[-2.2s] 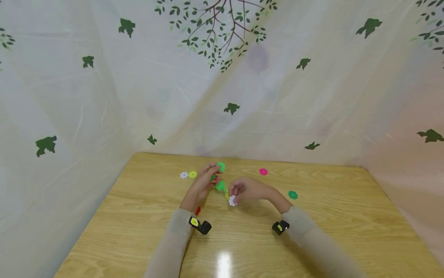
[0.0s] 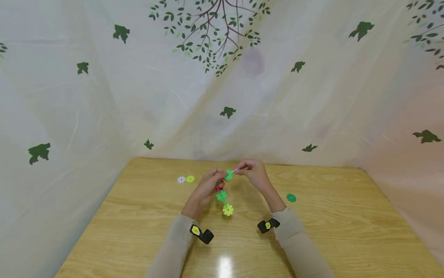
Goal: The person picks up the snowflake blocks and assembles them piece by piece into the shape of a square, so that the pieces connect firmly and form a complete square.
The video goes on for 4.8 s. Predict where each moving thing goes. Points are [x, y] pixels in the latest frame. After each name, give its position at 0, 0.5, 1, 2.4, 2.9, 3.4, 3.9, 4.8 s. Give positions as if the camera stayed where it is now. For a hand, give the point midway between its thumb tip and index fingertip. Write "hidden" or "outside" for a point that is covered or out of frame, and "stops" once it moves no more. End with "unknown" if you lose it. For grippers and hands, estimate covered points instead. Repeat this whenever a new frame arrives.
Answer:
dark green snowflake block: hidden hidden hidden [275, 208] [255, 189] [238, 168] stops
right hand: [235, 171] [235, 169] [233, 171] [275, 209] [256, 187] [239, 164] stops

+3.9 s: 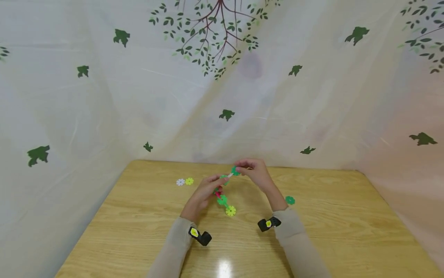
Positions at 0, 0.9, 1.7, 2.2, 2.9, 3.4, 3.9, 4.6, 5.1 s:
white snowflake block: [230, 175] [230, 174] [231, 175] [230, 175] [231, 180] [229, 185] [225, 182] stops
dark green snowflake block: [236, 171] [235, 169] [236, 171] [234, 171] [234, 175] [233, 179] [225, 176] [226, 179] [222, 178]
pink snowflake block: hidden hidden hidden hidden hidden hidden [260, 176] [246, 175] [232, 177]
right hand: [236, 167] [236, 167] [237, 168] [235, 167] [234, 170] [235, 171] [260, 175] [247, 177] [233, 178]

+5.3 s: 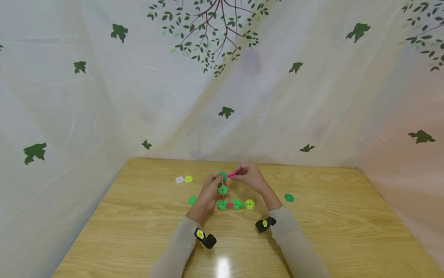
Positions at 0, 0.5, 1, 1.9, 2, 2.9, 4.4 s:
dark green snowflake block: [289, 198] [289, 198] [289, 198] [289, 198] [289, 198] [256, 182] [235, 177]
right hand: [232, 176] [233, 177] [232, 177] [273, 186] [281, 191] [257, 180] [235, 175]

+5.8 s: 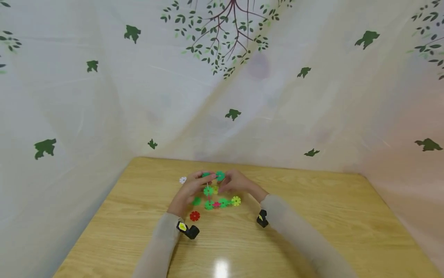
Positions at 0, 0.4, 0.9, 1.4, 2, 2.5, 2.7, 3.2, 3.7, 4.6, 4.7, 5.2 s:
yellow snowflake block: [215, 189] [218, 190] [230, 178] [230, 174] [231, 176] [232, 176] [231, 176] [228, 178] [224, 174] stops
red snowflake block: [195, 215] [195, 215] [195, 215] [195, 215] [195, 215] [195, 215] [195, 215] [195, 215] [195, 215] [195, 216] [196, 217] [202, 226]
right hand: [221, 188] [221, 191] [233, 178] [233, 175] [233, 177] [234, 176] [233, 176] [232, 176] [221, 192] [195, 219] [196, 220] [203, 225]

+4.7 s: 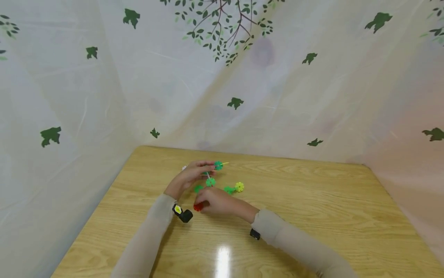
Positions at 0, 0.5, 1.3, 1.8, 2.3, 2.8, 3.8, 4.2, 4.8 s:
red snowflake block: [198, 206] [205, 214] [227, 201] [238, 169] [236, 165] stops
left hand: [215, 166] [219, 164] [220, 168] stops
right hand: [198, 209] [205, 214] [227, 200] [238, 168] [236, 162] stops

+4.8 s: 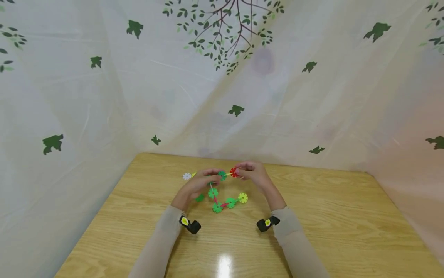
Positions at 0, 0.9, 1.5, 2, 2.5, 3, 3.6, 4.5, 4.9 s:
multicolored snowflake block assembly: [216, 195] [216, 193] [212, 180] [211, 182] [211, 186] [212, 187] [212, 192] [228, 201] [233, 204]
white snowflake block: [212, 186] [210, 184] [209, 180] [207, 178] [207, 181] [207, 182] [208, 187] [222, 199] [228, 207]
dark green snowflake block: hidden [210, 181] [207, 179] [205, 176] [204, 178] [204, 178] [205, 183] [217, 195] [221, 206]
dark green snowflake block: [222, 176] [221, 173] [219, 170] [217, 169] [217, 169] [216, 170] [216, 175] [224, 182] [223, 192]
yellow snowflake block: [228, 174] [227, 172] [225, 168] [222, 166] [222, 167] [222, 169] [221, 171] [227, 177] [224, 186]
red snowflake block: [234, 172] [232, 170] [231, 166] [228, 165] [228, 165] [228, 166] [226, 169] [230, 172] [225, 178]
light green snowflake block: [201, 198] [201, 198] [201, 198] [200, 198] [205, 206] [207, 217] [224, 211] [238, 174] [233, 178]
left hand: [224, 175] [220, 173] [218, 169] [215, 168] [215, 168] [215, 169] [215, 173] [227, 180] [228, 181]
right hand: [236, 169] [233, 169] [207, 198] [199, 205] [202, 208] [208, 218] [225, 211] [239, 177] [235, 179]

